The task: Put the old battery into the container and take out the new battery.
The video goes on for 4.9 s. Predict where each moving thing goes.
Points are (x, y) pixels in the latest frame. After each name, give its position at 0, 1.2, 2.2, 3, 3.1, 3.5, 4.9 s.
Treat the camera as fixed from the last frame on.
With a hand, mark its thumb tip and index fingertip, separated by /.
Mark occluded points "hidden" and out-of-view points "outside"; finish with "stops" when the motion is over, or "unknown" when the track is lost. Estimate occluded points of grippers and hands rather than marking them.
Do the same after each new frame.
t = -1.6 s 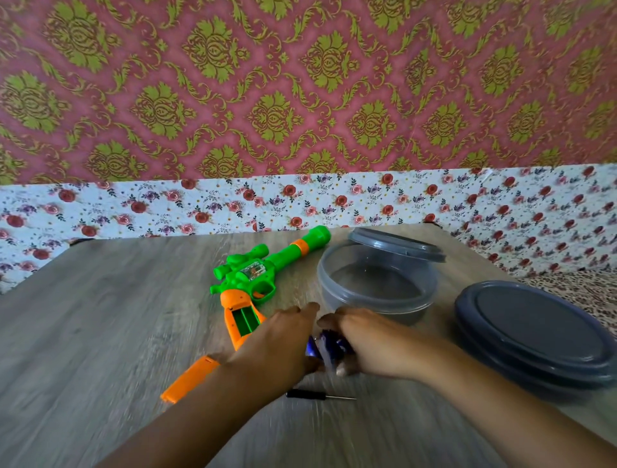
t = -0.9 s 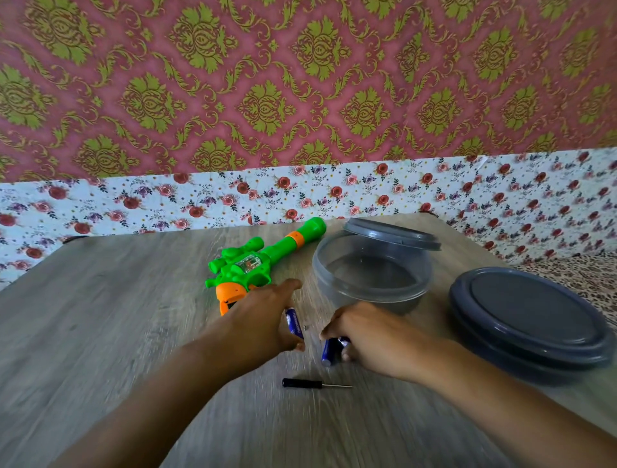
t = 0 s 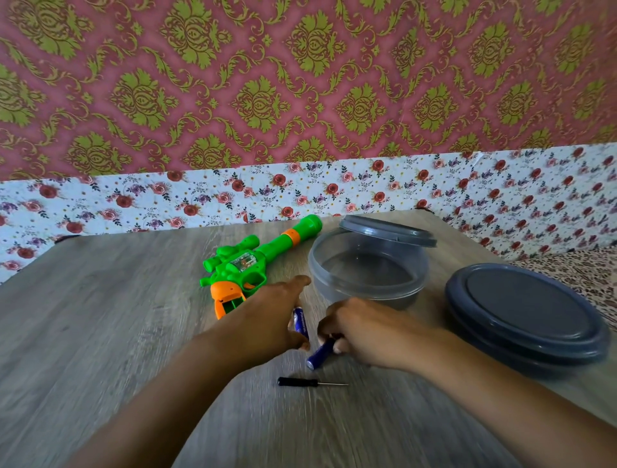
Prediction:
round translucent container: (368, 272) (368, 272) (355, 279) (364, 292) stops
round gray lid: (388, 231) (388, 231) (371, 241) (369, 253) (367, 251) stops
pair of blue batteries: (323, 352) (375, 282) hidden hidden hidden hidden hidden
left hand: (316, 339)/(317, 267) (364, 272)/(350, 242) (353, 287)/(318, 234) (342, 290)/(345, 240) (341, 289)/(346, 243) (342, 288)/(342, 246) (341, 294)/(338, 245)
right hand: (331, 342)/(321, 338) (381, 258)/(368, 265) (347, 268)/(343, 241) (371, 305)/(370, 240) (370, 304)/(370, 243) (368, 302)/(368, 254) (388, 251)/(384, 256)

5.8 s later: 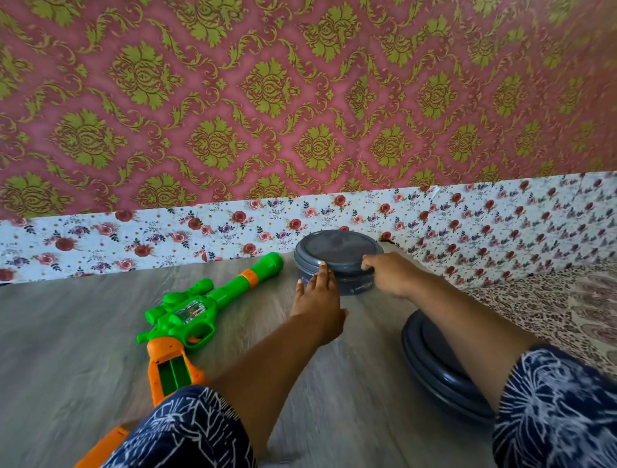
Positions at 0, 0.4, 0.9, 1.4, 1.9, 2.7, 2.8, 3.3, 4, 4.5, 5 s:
round translucent container: (455, 391) (455, 391) (447, 393) (395, 403) (390, 395) (381, 404) (381, 405) (377, 402) (391, 383) (392, 377) (392, 378)
round gray lid: (453, 355) (453, 355) (450, 360) (397, 358) (392, 348) (389, 355) (391, 355) (387, 351) (391, 324) (403, 303) (409, 305)
left hand: (347, 306)/(329, 265) (371, 353)/(349, 290) (385, 406)/(351, 335) (413, 438)/(332, 326) (394, 413)/(314, 322) (398, 426)/(323, 325) (402, 432)/(330, 324) (390, 422)/(329, 330) (398, 428)/(352, 348) (398, 428)/(353, 351) (400, 432)/(357, 369)
right hand: (383, 275)/(363, 272) (405, 311)/(389, 296) (393, 308)/(394, 307) (373, 301)/(381, 289) (402, 299)/(416, 297) (374, 420)/(385, 359) (375, 408)/(389, 362) (364, 392)/(383, 355) (411, 343)/(416, 316) (408, 320)/(416, 302) (428, 402)/(419, 372)

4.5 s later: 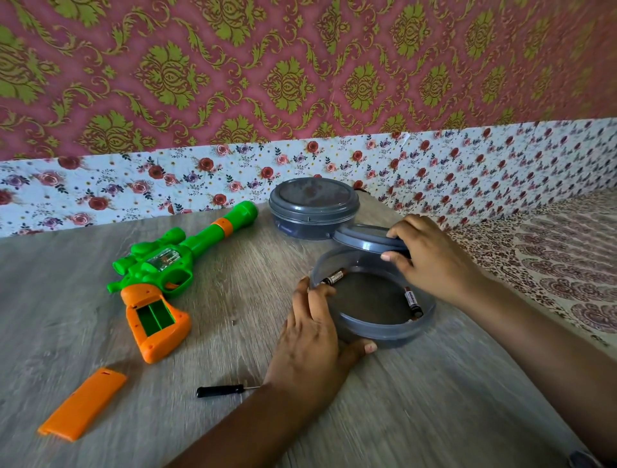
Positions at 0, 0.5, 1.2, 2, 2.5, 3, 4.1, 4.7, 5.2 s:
round translucent container: (372, 298) (372, 299) (373, 304) (373, 304) (373, 304) (373, 304) (373, 304) (368, 304) (370, 320)
round gray lid: (379, 238) (384, 240) (384, 240) (384, 240) (384, 240) (384, 240) (384, 240) (376, 248) (379, 275)
orange, white and black battery: (335, 277) (335, 277) (335, 277) (359, 257) (253, 316) (251, 339) (267, 335) hidden hidden
orange, white and black battery: (412, 300) (401, 304) (387, 309) (390, 308) (312, 312) (267, 349) (281, 358) (281, 358) hidden
orange, white and black battery: (414, 317) hidden hidden (380, 314) (289, 292) (262, 329) (278, 333) hidden hidden
left hand: (376, 341)/(334, 282) (378, 344)/(339, 298) (380, 316)/(338, 270) (358, 260)/(341, 247) (251, 314)/(256, 328) (249, 330)/(245, 331) (276, 334)/(274, 314) (349, 321)/(323, 257) (348, 322)/(317, 243)
right hand: (384, 253)/(391, 237) (401, 320)/(393, 297) (391, 307)/(381, 297) (388, 313)/(374, 307) (289, 314)/(282, 299) (271, 322)/(264, 318) (315, 287)/(301, 282) (382, 263)/(377, 239) (375, 332)/(375, 298)

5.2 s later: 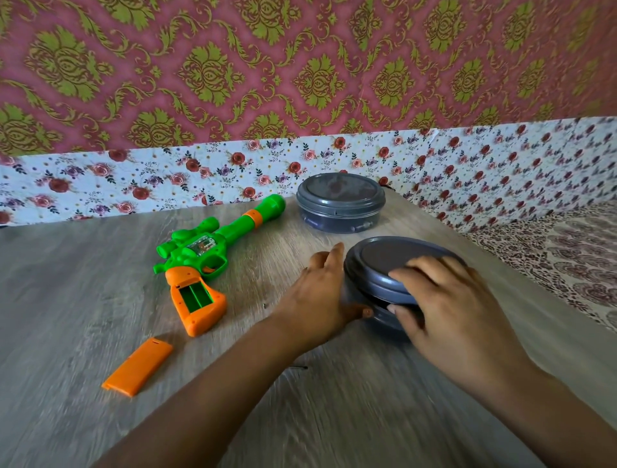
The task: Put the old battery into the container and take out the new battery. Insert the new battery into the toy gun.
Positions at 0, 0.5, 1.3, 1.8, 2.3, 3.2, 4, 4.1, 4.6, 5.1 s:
green and orange toy gun: (202, 247) (202, 247) (202, 247) (202, 247) (202, 247) (202, 247) (202, 247) (201, 246) (196, 233) (207, 222)
round translucent container: (395, 309) (409, 315) (409, 315) (409, 315) (409, 315) (414, 270) stops
round gray lid: (405, 267) (408, 275) (411, 273) (409, 276) (410, 277) (414, 237) stops
orange, white and black battery: hidden hidden hidden hidden hidden hidden (306, 325) (305, 324) (237, 266) (191, 261)
left hand: (373, 310)/(345, 234) (379, 322)/(391, 253) (367, 308)/(383, 262) (372, 306)/(389, 257) (369, 310)/(386, 263) (388, 274)/(391, 225) (233, 279)/(194, 280) (223, 278)/(190, 301) (189, 259)/(183, 274) (186, 239)/(204, 251)
right hand: (400, 320)/(401, 289) (392, 346)/(395, 246) (389, 329)/(408, 282) (406, 232)/(422, 251) (405, 237)/(403, 240) (400, 257)/(409, 231) (298, 340)/(315, 319) (301, 341)/(313, 314) (253, 287)/(253, 246) (207, 278)/(215, 245)

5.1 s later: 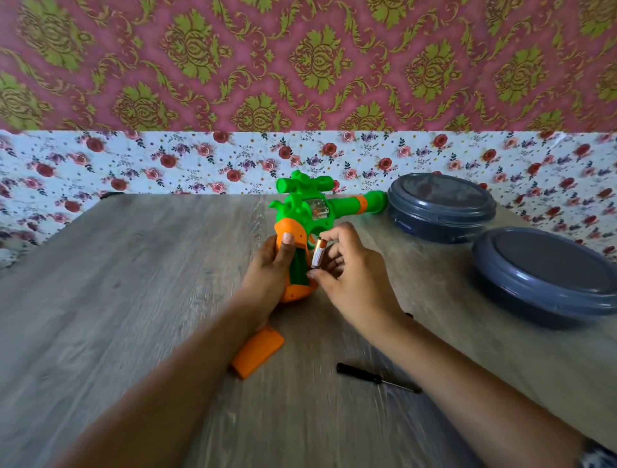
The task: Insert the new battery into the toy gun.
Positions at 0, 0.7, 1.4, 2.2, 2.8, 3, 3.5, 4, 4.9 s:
green and orange toy gun: (310, 212) (320, 215) (319, 214) (320, 214) (315, 213) (312, 214) (323, 214) (317, 215) (305, 217)
orange, white and black battery: (398, 338) (398, 338) (398, 338) (383, 319) (299, 268) (297, 269) hidden hidden hidden
orange, white and black battery: (318, 254) (310, 280) stops
orange, white and black battery: (406, 339) (406, 339) (406, 339) (406, 339) (406, 339) (406, 339) (406, 339) (403, 339) (320, 252)
left hand: (295, 227)/(305, 242) (297, 233)/(312, 235) (293, 233)/(310, 239) (288, 231)/(306, 235) (287, 234)/(308, 237) (287, 235)/(306, 239) (316, 261)/(318, 255) (303, 248)/(311, 249) (307, 247)/(307, 258)
right hand: (307, 271)/(320, 237) (322, 257)/(318, 257) (331, 253)/(315, 249) (371, 341)/(392, 311) (295, 284)/(295, 266) (296, 281)/(298, 270) (306, 252)/(325, 243) (393, 334)/(413, 306) (316, 255)/(327, 245)

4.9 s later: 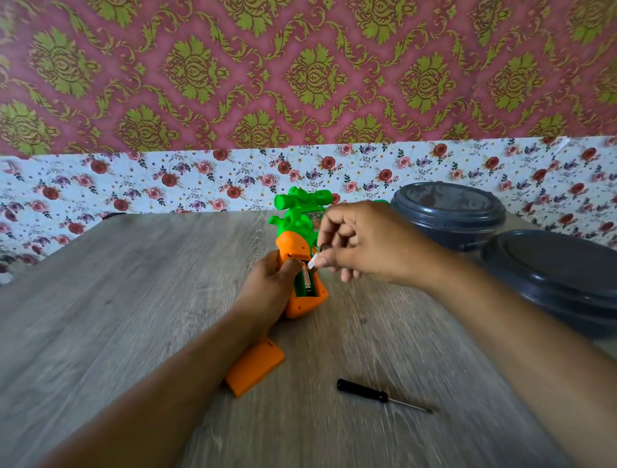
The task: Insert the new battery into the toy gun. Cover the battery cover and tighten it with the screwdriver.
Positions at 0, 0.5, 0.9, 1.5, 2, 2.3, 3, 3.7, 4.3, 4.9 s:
green and orange toy gun: (303, 226) (311, 226) (309, 226) (309, 225) (309, 224) (305, 225) (304, 225) (308, 225) (314, 223) (317, 223)
orange battery cover: (255, 367) (255, 367) (255, 367) (255, 367) (255, 367) (255, 367) (238, 366) (272, 327) (306, 276) (310, 277)
orange, white and black battery: (316, 259) (302, 288) (300, 286) (298, 274) (297, 274) (298, 272) (298, 268) (298, 268) hidden hidden
left hand: (304, 255)/(306, 268) (296, 259)/(302, 275) (295, 258)/(304, 273) (282, 254)/(289, 271) (287, 253)/(289, 272) (286, 255)/(291, 268) (281, 253)/(301, 261) (283, 260)/(295, 257) (290, 251)/(311, 255) (296, 247)/(310, 251)
right hand: (313, 261)/(323, 250) (305, 299)/(302, 291) (301, 294)/(300, 287) (304, 286)/(305, 283) (308, 285)/(301, 288) (286, 276)/(283, 281) (219, 364)/(245, 354) (249, 349)/(266, 319) (303, 293)/(293, 254) (340, 254)/(336, 249)

